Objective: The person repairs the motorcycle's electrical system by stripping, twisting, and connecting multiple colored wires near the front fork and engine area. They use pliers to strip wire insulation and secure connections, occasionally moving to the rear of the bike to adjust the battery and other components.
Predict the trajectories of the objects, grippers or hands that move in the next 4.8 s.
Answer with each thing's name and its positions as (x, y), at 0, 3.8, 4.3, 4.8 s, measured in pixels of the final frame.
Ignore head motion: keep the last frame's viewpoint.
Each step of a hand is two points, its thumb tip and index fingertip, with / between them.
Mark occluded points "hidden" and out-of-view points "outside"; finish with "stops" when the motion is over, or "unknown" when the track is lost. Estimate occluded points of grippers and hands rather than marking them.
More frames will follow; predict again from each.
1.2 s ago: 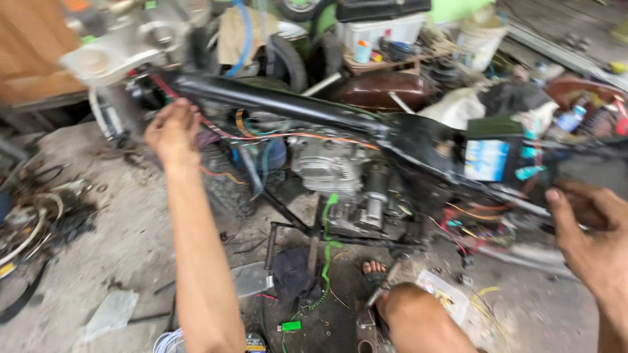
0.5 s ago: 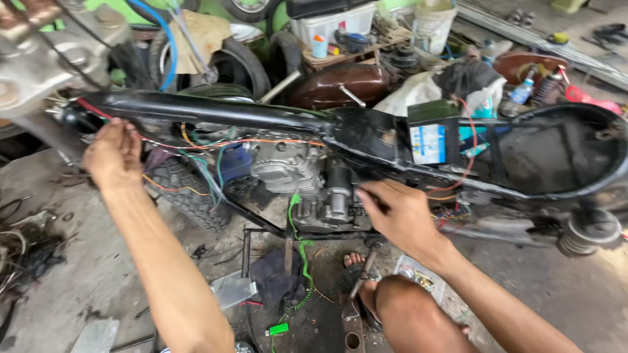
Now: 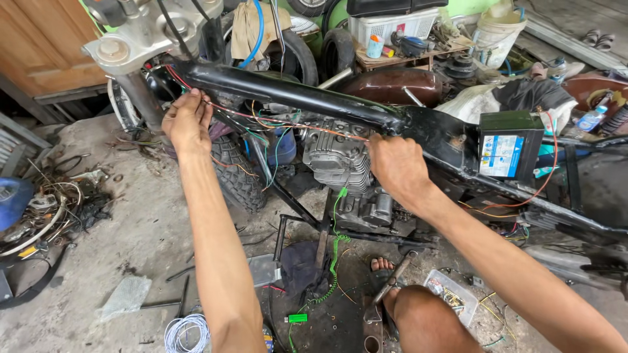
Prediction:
orange, red and black wiring harness: (285, 126) (302, 130) (295, 129) (295, 128)
right hand: (372, 146)/(376, 148) (530, 226)/(536, 230) (511, 220)/(518, 218) (494, 203)/(495, 205)

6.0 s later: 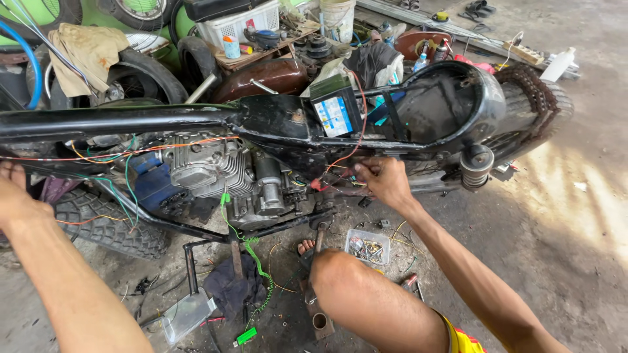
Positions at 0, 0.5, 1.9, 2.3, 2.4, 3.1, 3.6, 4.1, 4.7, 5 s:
orange, red and black wiring harness: (137, 151) (203, 141) hidden hidden hidden hidden hidden hidden hidden hidden
left hand: outside (195, 122)/(161, 76) (378, 225)/(371, 200) (328, 267)/(308, 253) (325, 273)/(302, 263) (388, 197)/(425, 206) (388, 180)/(428, 197) (363, 176)/(398, 184) (361, 176)/(370, 187) (352, 142)/(351, 143)
right hand: (356, 167)/(359, 167) (432, 113)/(440, 85) (377, 239)/(394, 211) (380, 265)/(393, 237) (407, 253)/(427, 231) (409, 225)/(406, 204) (407, 218)/(413, 191) (387, 206)/(385, 178) (371, 194)/(365, 179) (391, 131)/(389, 131)

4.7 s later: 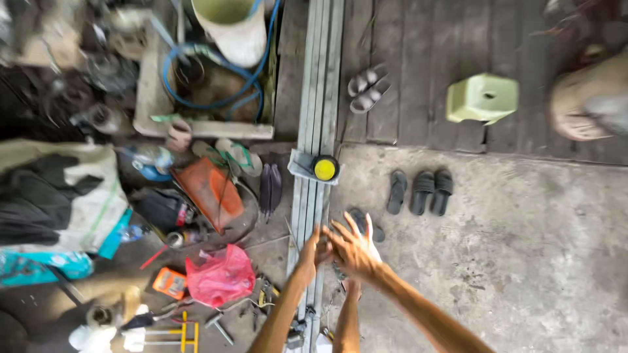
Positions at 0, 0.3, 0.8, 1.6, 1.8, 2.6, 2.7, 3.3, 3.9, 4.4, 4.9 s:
black cable tie: hidden (298, 143) (285, 115) (293, 150) (296, 173) (314, 292) (313, 292) (296, 292) (287, 308) (289, 317) (296, 317)
black cable tie: hidden (326, 119) (329, 129) (336, 151) (340, 178) (352, 277) (355, 284) (334, 289) (330, 296) (335, 299) (338, 303)
left hand: (318, 225)/(332, 232) (310, 179)/(310, 178) (300, 122)/(298, 123) (294, 146)/(293, 143) (303, 209)/(305, 204) (328, 292)/(326, 292) (325, 293)/(325, 292) (309, 295)/(310, 292) (308, 296)/(295, 305) (312, 297)/(296, 310) (315, 299)/(303, 313)
right hand: (330, 248)/(323, 229) (353, 165)/(351, 165) (332, 100)/(331, 100) (336, 159)/(335, 146) (349, 216)/(350, 220) (357, 299)/(351, 315) (360, 306)/(345, 301) (336, 304)/(335, 312) (326, 304)/(324, 304) (323, 305)/(319, 297) (328, 306)/(324, 300)

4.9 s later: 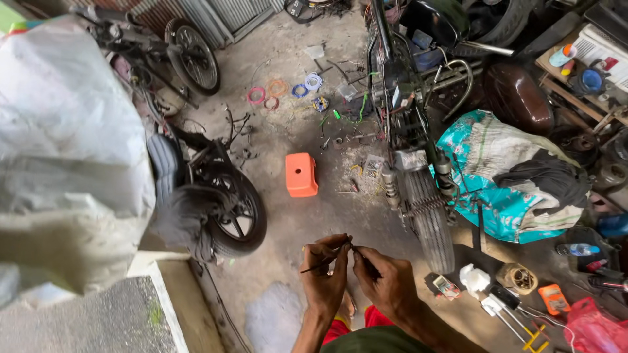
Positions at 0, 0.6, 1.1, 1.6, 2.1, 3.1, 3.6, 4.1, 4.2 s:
black cable tie: (324, 261) (321, 259) (326, 253) hidden hidden (314, 277) (329, 312) (341, 328) (343, 327)
black cable tie: (365, 260) (365, 256) (369, 250) hidden hidden (363, 243) (366, 272) (366, 277) (369, 277)
left hand: (346, 247)/(332, 256) (347, 247)/(333, 258) (344, 241)/(331, 249) (348, 252)/(340, 263) (351, 257)/(348, 268) (338, 247)/(330, 263) (352, 281)/(339, 298) (358, 289)/(344, 309) (362, 291)/(349, 308)
right hand: (357, 256)/(354, 250) (356, 256)/(355, 249) (357, 244)/(357, 244) (355, 251)/(354, 244) (360, 262)/(357, 254) (364, 252)/(362, 253) (370, 287)/(373, 287) (370, 286)/(374, 283) (373, 287)/(378, 284)

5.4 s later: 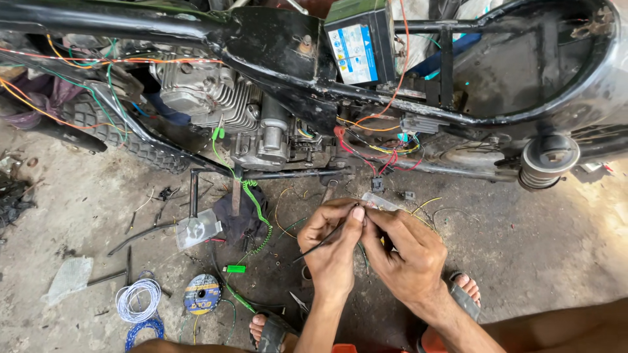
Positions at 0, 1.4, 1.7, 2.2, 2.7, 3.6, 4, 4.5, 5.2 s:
black cable tie: (369, 211) (426, 219) (410, 202) (387, 176) (366, 171) (366, 180) hidden hidden hidden
bunch of red, yellow and black wires: (373, 151) (385, 152) (384, 146) (379, 143) (371, 136) (369, 142) (373, 129) (371, 128) (362, 139)
left hand: (360, 213)/(355, 216) (381, 144)/(367, 140) (392, 128)/(382, 124) (360, 113)/(355, 104) (360, 108)/(356, 99) (357, 100)/(357, 97) (360, 95)/(373, 106) (360, 99)/(367, 113) (344, 112)/(341, 110)
right hand: (371, 218)/(367, 216) (412, 172)/(409, 158) (403, 152)/(404, 150) (397, 136)/(399, 141) (387, 131)/(386, 125) (386, 127)/(388, 123) (384, 134)/(389, 120) (386, 135)/(389, 107) (379, 135)/(379, 122)

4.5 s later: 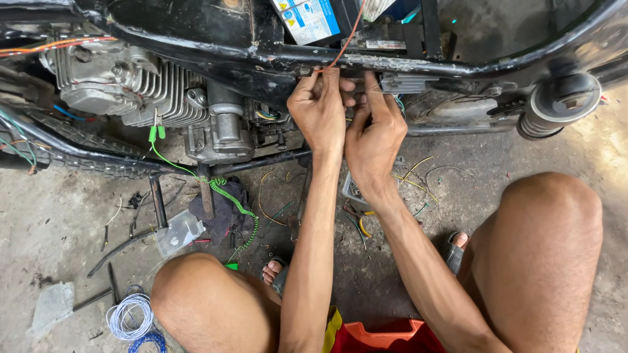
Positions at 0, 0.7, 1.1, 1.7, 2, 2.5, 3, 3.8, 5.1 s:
bunch of red, yellow and black wires: (351, 98) (343, 114) (335, 117) (336, 120) (340, 122) (347, 117) (349, 116) (349, 117) (354, 120)
left hand: (331, 62)/(343, 80) (313, 83)/(310, 81) (310, 97)/(307, 94) (322, 134)/(306, 120) (366, 162)/(347, 147) (358, 169)/(347, 149) (352, 168)/(349, 146) (353, 165)/(349, 145) (362, 177)/(359, 153)
right hand: (372, 106)/(371, 68) (362, 108)/(360, 91) (357, 117)/(348, 100) (366, 120)/(358, 111) (387, 124)/(380, 119) (370, 148)/(366, 138) (368, 144)/(364, 138) (366, 145)/(364, 141) (371, 163)/(373, 148)

